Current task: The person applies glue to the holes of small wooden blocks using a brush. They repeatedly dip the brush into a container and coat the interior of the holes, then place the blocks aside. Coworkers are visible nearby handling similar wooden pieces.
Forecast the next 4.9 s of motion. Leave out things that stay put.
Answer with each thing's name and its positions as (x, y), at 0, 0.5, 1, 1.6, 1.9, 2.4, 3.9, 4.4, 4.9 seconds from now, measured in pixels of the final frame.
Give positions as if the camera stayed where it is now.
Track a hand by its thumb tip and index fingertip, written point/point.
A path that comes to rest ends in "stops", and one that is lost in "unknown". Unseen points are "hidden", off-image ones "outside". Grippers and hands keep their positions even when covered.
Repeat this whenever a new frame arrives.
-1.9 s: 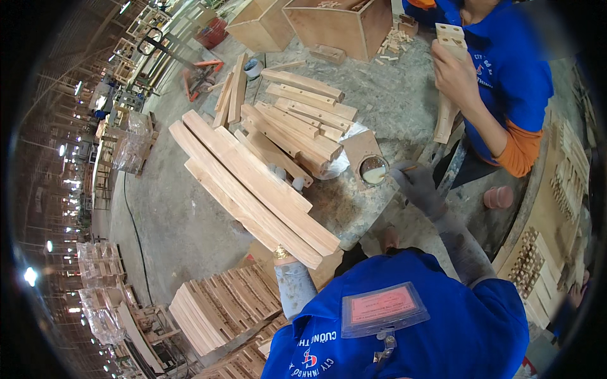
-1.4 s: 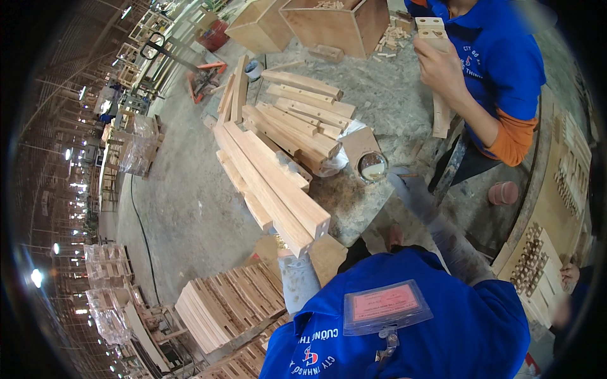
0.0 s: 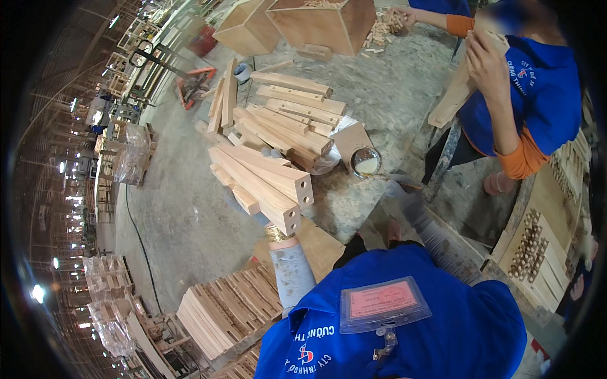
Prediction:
thin glue brush: (394, 180) (406, 191) (391, 175) (397, 176) (404, 171) (401, 144) (383, 157) (391, 161) (385, 155)
bundle of curved drilled wooden pieces: hidden hidden (261, 181) (266, 177) (267, 174) (272, 167) (267, 171) (261, 174) (261, 180)
right hand: (392, 184)/(389, 180) (395, 192)/(393, 185) (386, 178)/(385, 173) (390, 178)/(386, 173) (405, 169)/(399, 169) (415, 141)/(410, 139) (377, 158)/(374, 152) (394, 159)/(390, 152) (377, 158)/(381, 157)

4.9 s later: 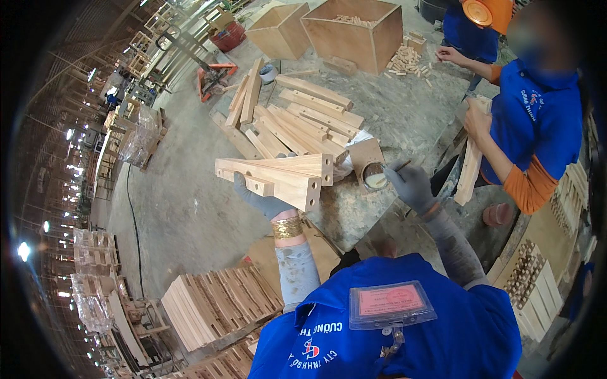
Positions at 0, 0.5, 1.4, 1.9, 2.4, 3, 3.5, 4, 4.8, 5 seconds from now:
thin glue brush: (396, 170) (390, 173) (401, 172) (404, 171) (402, 187) (427, 211) hidden hidden hidden hidden
bundle of curved drilled wooden pieces: (277, 177) (275, 183) (283, 171) (283, 169) (285, 166) (302, 151) hidden hidden hidden hidden
left hand: (237, 175)/(250, 154) (234, 181)/(246, 162) (243, 167)/(256, 150) (244, 165)/(256, 146) (246, 160)/(257, 142) (261, 142)/(268, 123) (455, 132)/(447, 112) (481, 174)/(477, 150) (466, 142)/(460, 125) (461, 131)/(454, 117)
right hand: (389, 171)/(392, 172) (388, 177)/(389, 177) (399, 172)/(396, 168) (412, 167)/(407, 164) (394, 188)/(394, 183) (416, 215)/(416, 207) (401, 171)/(398, 171) (402, 194)/(406, 198) (394, 192)/(397, 190) (394, 187)/(397, 190)

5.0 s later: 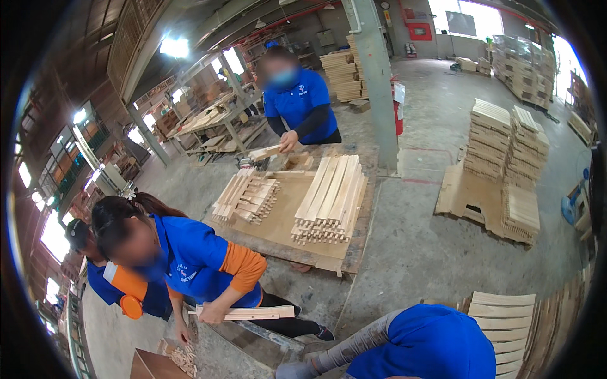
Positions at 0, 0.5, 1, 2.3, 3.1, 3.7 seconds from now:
thin glue brush: hidden hidden outside outside outside (240, 377)
left hand: (209, 361)/(205, 360) outside unknown
right hand: outside outside outside outside outside (237, 366)/(236, 371)

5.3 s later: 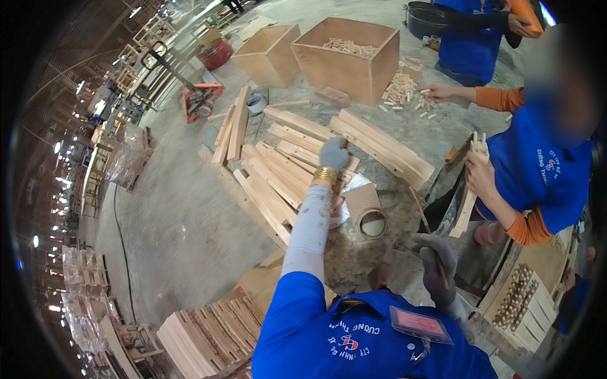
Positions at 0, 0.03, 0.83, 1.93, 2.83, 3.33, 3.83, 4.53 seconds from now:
thin glue brush: (424, 223) (425, 222) (382, 136) (359, 114) (315, 33) (340, 252) (325, 223) (322, 272)
curved wooden piece with two end holes: (299, 123) (299, 123) (296, 126) (325, 107) (241, 147) (278, 258) (286, 257) (295, 274)
curved wooden piece with two end holes: (303, 141) (303, 141) (303, 144) (319, 97) (314, 138) (304, 280) (305, 274) (311, 279)
left hand: (344, 148)/(344, 144) (341, 150)/(342, 144) (330, 153)/(337, 140) (333, 125)/(314, 99) (189, 142)/(198, 122) (291, 266)/(276, 232) (311, 263)/(284, 229) (323, 279)/(296, 235)
right hand: (425, 251)/(422, 240) (421, 253)/(422, 240) (386, 165)/(380, 149) (327, 117)/(335, 81) (358, 46)/(319, 40) (315, 242)/(293, 234) (310, 257)/(313, 233) (308, 282)/(293, 253)

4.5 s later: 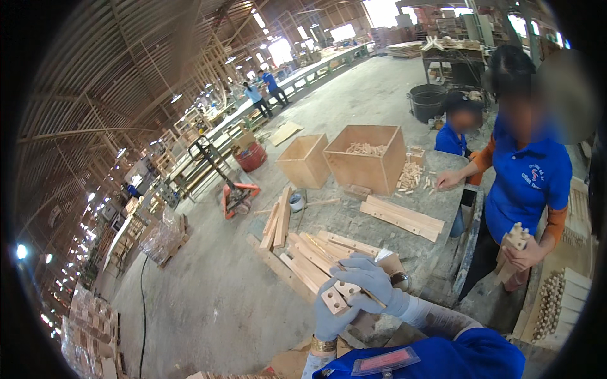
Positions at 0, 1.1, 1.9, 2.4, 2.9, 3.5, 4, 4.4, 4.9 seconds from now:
thin glue brush: (358, 286) hidden hidden (342, 292) (411, 273) (409, 277) (428, 258) (387, 230) (360, 234)
curved wooden piece with two end holes: (338, 305) (305, 285) (309, 279) (313, 292) (318, 295) (324, 290) (330, 285) (344, 280) (346, 282)
curved wooden piece with two end holes: (351, 292) (335, 282) (326, 280) (327, 282) (332, 285) (336, 280) (343, 274) (356, 270) (358, 272)
left hand: (359, 306)/(339, 277) (326, 279)/(312, 267) (315, 281)/(299, 264) (337, 299)/(315, 273) (343, 297)/(319, 276) (347, 293)/(322, 272) (353, 288)/(330, 268) (363, 284)/(342, 265) (365, 285)/(344, 267)
right hand: (349, 295)/(340, 274) (334, 274)/(328, 253) (320, 297)/(327, 264) (320, 290)/(321, 262) (406, 273)/(410, 273) (404, 277)/(405, 279) (437, 252)/(430, 257) (381, 225)/(381, 227) (343, 252)/(347, 247)

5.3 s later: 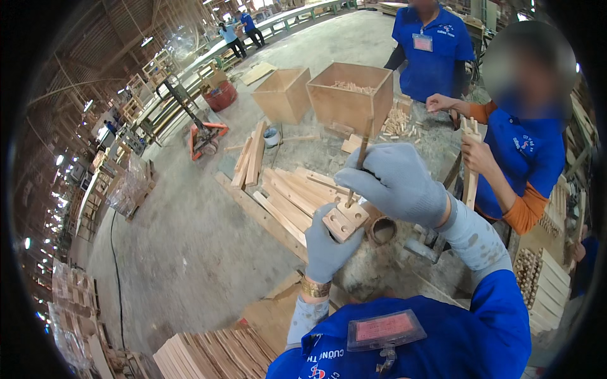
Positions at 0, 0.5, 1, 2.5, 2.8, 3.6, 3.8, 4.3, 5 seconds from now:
thin glue brush: (360, 159) (393, 205) (385, 220) (391, 165) (388, 162) (359, 154) (366, 146) (399, 208) (396, 222)
right hand: (349, 181)/(356, 171) (387, 208)/(393, 208) (380, 215)/(387, 219) (372, 188)/(367, 179) (370, 189)/(370, 180) (348, 174)/(363, 170) (353, 167)/(368, 163) (393, 213)/(397, 212) (392, 224)/(393, 226)

